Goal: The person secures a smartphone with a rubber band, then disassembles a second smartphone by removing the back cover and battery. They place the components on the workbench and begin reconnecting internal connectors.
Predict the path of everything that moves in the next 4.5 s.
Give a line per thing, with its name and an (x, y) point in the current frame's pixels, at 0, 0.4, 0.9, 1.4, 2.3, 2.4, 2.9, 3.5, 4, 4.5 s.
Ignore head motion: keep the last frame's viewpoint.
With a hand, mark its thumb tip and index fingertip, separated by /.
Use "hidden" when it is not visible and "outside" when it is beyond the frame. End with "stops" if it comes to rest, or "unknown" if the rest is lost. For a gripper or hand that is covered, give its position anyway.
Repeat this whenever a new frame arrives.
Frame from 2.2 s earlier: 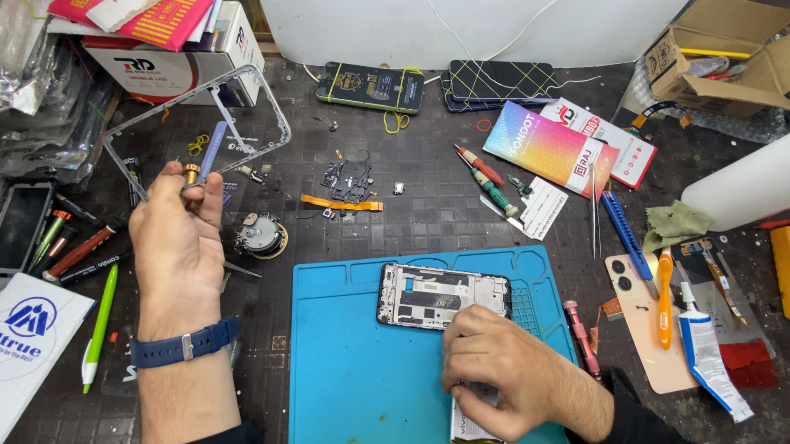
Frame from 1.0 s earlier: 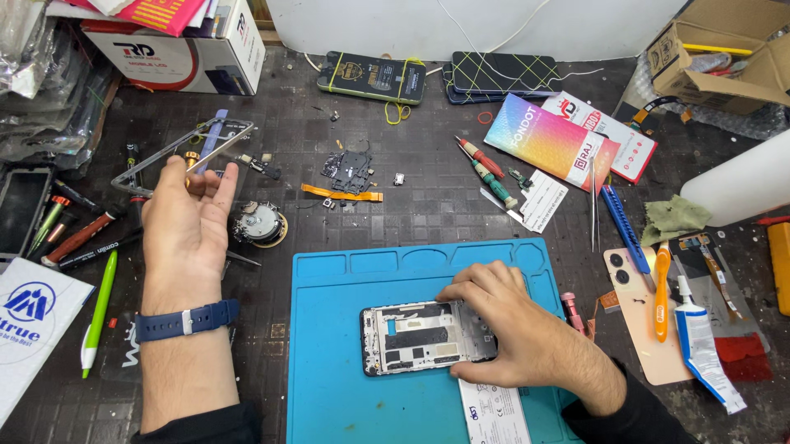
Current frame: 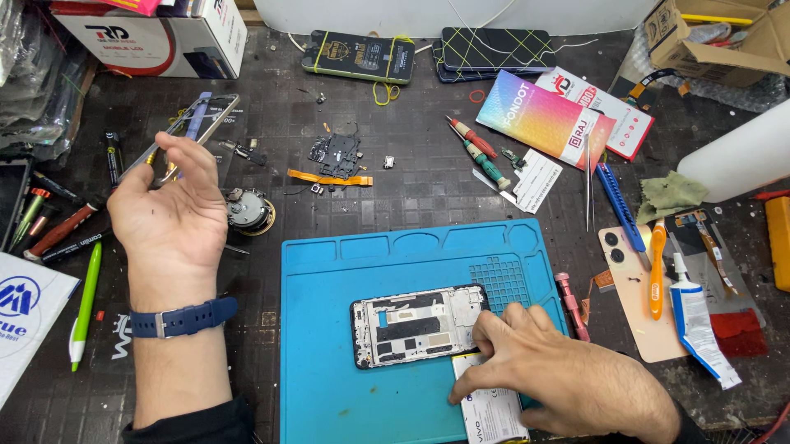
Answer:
gray hollow phone frame: (191, 138) (201, 137) (185, 157) stops
opened phone chassis: (420, 327) (420, 327) (420, 327) (425, 341) (429, 363) stops
white phone battery: (490, 397) (509, 407) (509, 312) (500, 225) (493, 225) stops
tiny phone camera module: (317, 189) (317, 189) (317, 189) (317, 189) (319, 188) (319, 189) (325, 189) (333, 200) hidden hidden
left hand: (150, 156)/(173, 136) (145, 143)/(172, 142) (392, 211)/(381, 214) (428, 312)/(421, 306) (322, 198)/(306, 194) (326, 202)/(305, 194) (324, 192)/(311, 193) (340, 206)/(328, 198) (336, 207)/(327, 209) (345, 220)/(334, 217)
right hand: (529, 424)/(456, 403) (534, 424)/(489, 402) (521, 309)/(508, 295) (519, 232)/(517, 200) (512, 242)/(512, 218) stops

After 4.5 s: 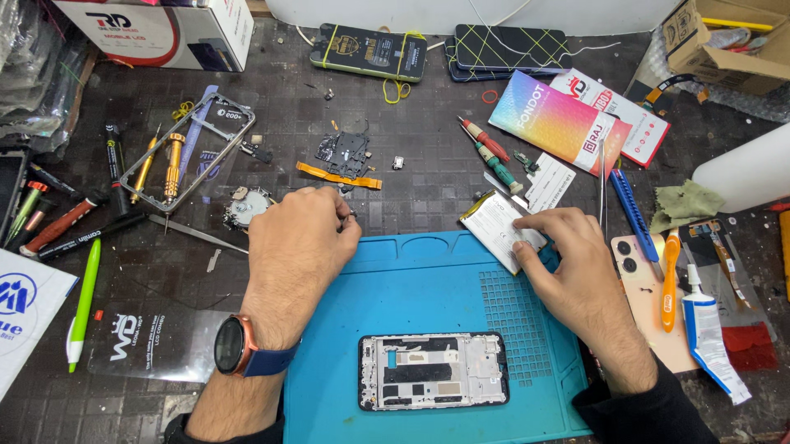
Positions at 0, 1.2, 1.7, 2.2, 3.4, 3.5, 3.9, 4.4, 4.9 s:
left hand: (349, 220)/(339, 216) (421, 325)/(419, 323) (422, 323)/(419, 320) (430, 315)/(430, 313) (423, 319)/(424, 315) (422, 319)/(423, 315) (425, 319)/(428, 312) stops
right hand: (519, 249)/(520, 226) (462, 322)/(463, 301) (493, 283)/(494, 272) (511, 338)/(509, 320) (495, 362)/(503, 347) (496, 361)/(505, 349) (503, 352)/(507, 331) (496, 354)/(502, 339) (492, 357)/(491, 336)

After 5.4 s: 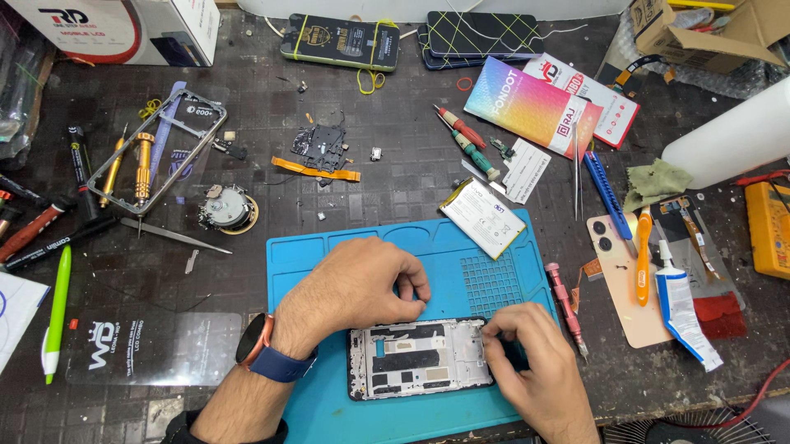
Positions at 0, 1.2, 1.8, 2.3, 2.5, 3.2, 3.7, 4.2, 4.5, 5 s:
right hand: (486, 342)/(493, 326) (479, 341)/(479, 320) (480, 344)/(480, 317) (484, 344)/(481, 323) (496, 340)/(484, 309) (478, 342)/(484, 322) stops

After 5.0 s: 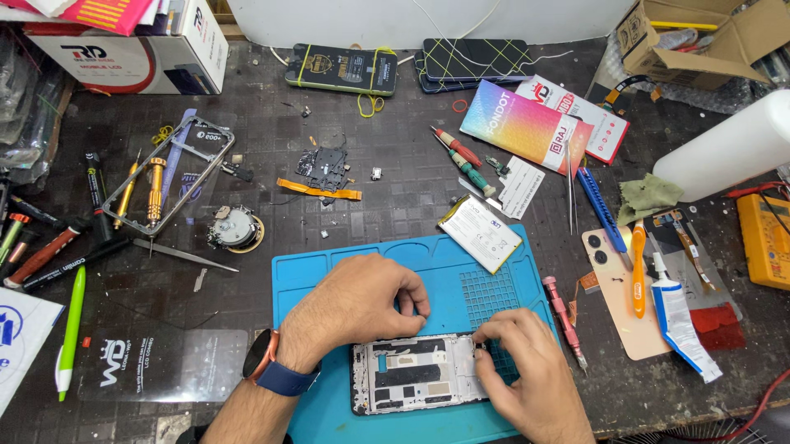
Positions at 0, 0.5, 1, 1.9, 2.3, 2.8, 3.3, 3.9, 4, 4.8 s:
right hand: (479, 355)/(482, 336) (479, 350)/(478, 329) (476, 352)/(480, 328) (481, 348)/(478, 333) (483, 347)/(483, 333) (486, 352)/(484, 334) (495, 370)/(480, 341) (485, 353)/(480, 330) stops

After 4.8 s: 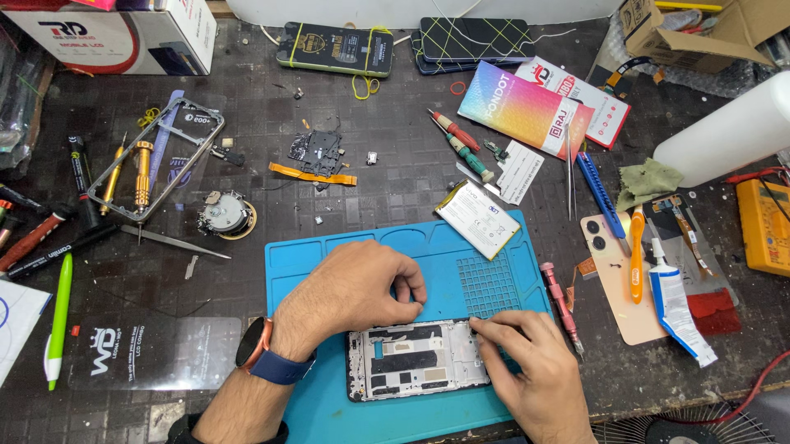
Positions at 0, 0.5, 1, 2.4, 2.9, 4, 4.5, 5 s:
right hand: (481, 344)/(477, 319) (479, 344)/(480, 327) (484, 355)/(476, 330) (488, 357)/(491, 335) (488, 343)/(489, 324) (480, 352)/(483, 333) stops

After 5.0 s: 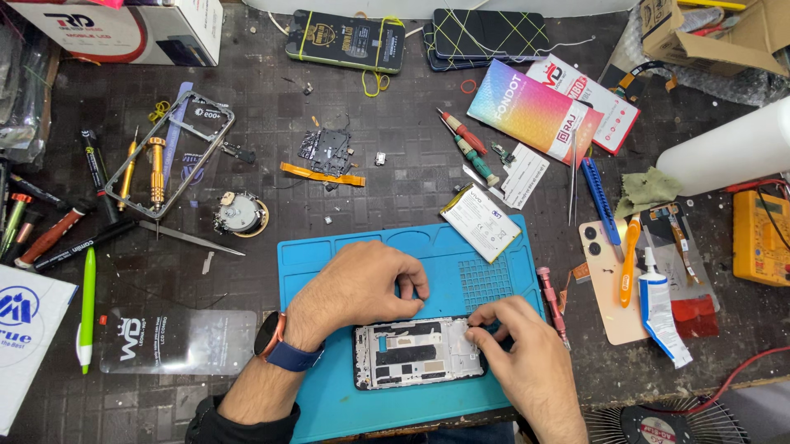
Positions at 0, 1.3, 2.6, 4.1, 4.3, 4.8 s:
left hand: (411, 306)/(417, 299) (414, 305)/(418, 298) (416, 319)/(414, 293) (406, 329)/(403, 309) stops
right hand: (464, 330)/(474, 320) (478, 324)/(481, 314) (467, 333)/(476, 313) (497, 325)/(499, 316) (505, 334)/(491, 331) (490, 339)/(488, 322)

